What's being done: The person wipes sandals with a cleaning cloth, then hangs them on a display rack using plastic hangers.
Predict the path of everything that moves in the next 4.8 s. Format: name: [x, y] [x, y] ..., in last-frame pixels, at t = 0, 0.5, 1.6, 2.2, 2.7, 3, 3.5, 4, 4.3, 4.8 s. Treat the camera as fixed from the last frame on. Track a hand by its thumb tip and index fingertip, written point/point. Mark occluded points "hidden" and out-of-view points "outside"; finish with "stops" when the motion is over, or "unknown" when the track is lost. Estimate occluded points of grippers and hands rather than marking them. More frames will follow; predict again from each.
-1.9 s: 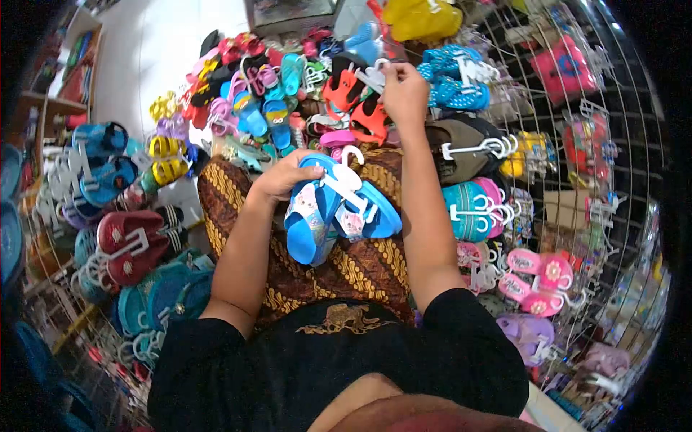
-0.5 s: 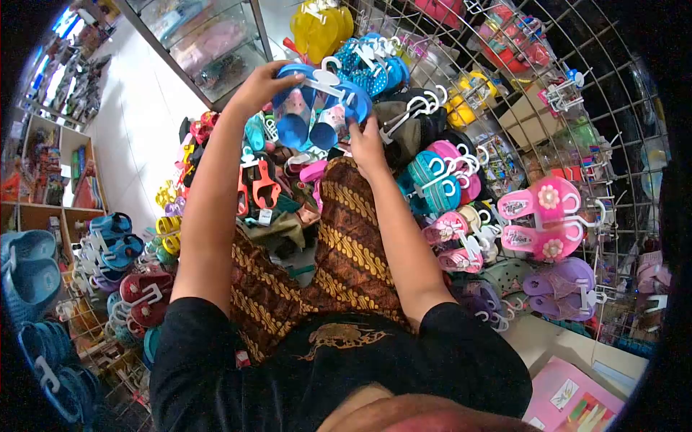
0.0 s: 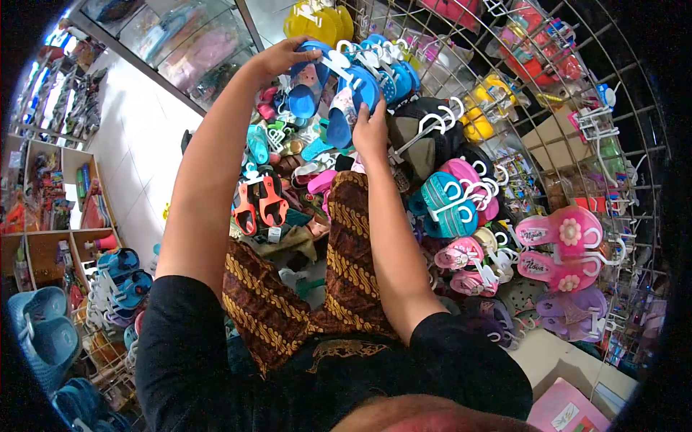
pair of orange and black sandals on hanger: [259, 203] [259, 203] [253, 203] [253, 204] [213, 233] [300, 365] [342, 274] [385, 294] [386, 295] [393, 327]
left hand: [320, 54]/[319, 49] [336, 59]/[332, 48] [246, 222]/[242, 230] [235, 213]/[233, 220] [223, 204]/[227, 210] [244, 204]/[253, 209] [341, 242]/[351, 248] [368, 244]/[387, 248] [373, 245]/[396, 248] [367, 236]/[393, 237]
right hand: [365, 104]/[381, 91] [366, 112]/[389, 98] [293, 198]/[298, 193] [247, 176]/[249, 172] [231, 247]/[230, 238] [298, 356]/[304, 346] [430, 296]/[443, 269] [446, 261]/[444, 238] [423, 258]/[421, 241] [441, 278]/[441, 272]

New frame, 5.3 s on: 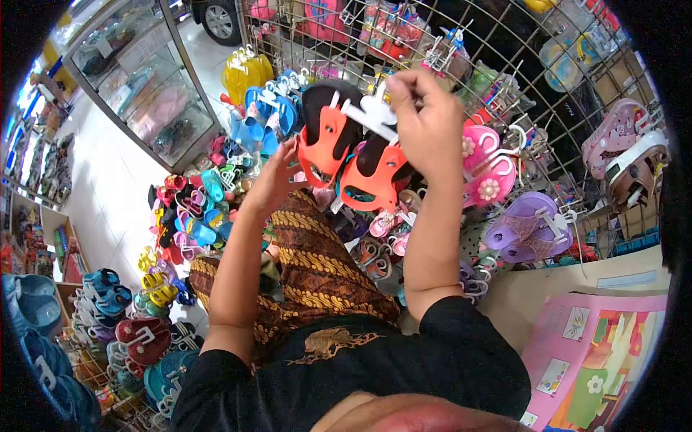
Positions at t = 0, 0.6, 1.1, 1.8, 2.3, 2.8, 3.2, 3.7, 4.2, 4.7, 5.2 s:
pair of orange and black sandals on hanger: [353, 149] [381, 134] [383, 124] [400, 120] [405, 116] [411, 115] [411, 115] stops
left hand: [281, 142]/[305, 137] [327, 130]/[342, 131] [349, 159]/[351, 151] [352, 152]/[356, 152] [380, 126]/[371, 110] [435, 127]/[422, 82] [424, 130]/[415, 89] [229, 195]/[221, 190] [213, 224]/[214, 232] [221, 224]/[222, 231] [216, 229]/[215, 235]
right hand: [392, 81]/[394, 84] [415, 52]/[419, 56] [419, 128]/[440, 125] [431, 132]/[440, 125] [436, 133]/[450, 127] [402, 164]/[438, 154] [402, 191]/[425, 174] [275, 239]/[276, 212] [246, 217]/[250, 212] [216, 222]/[217, 207] [208, 197]/[219, 193]

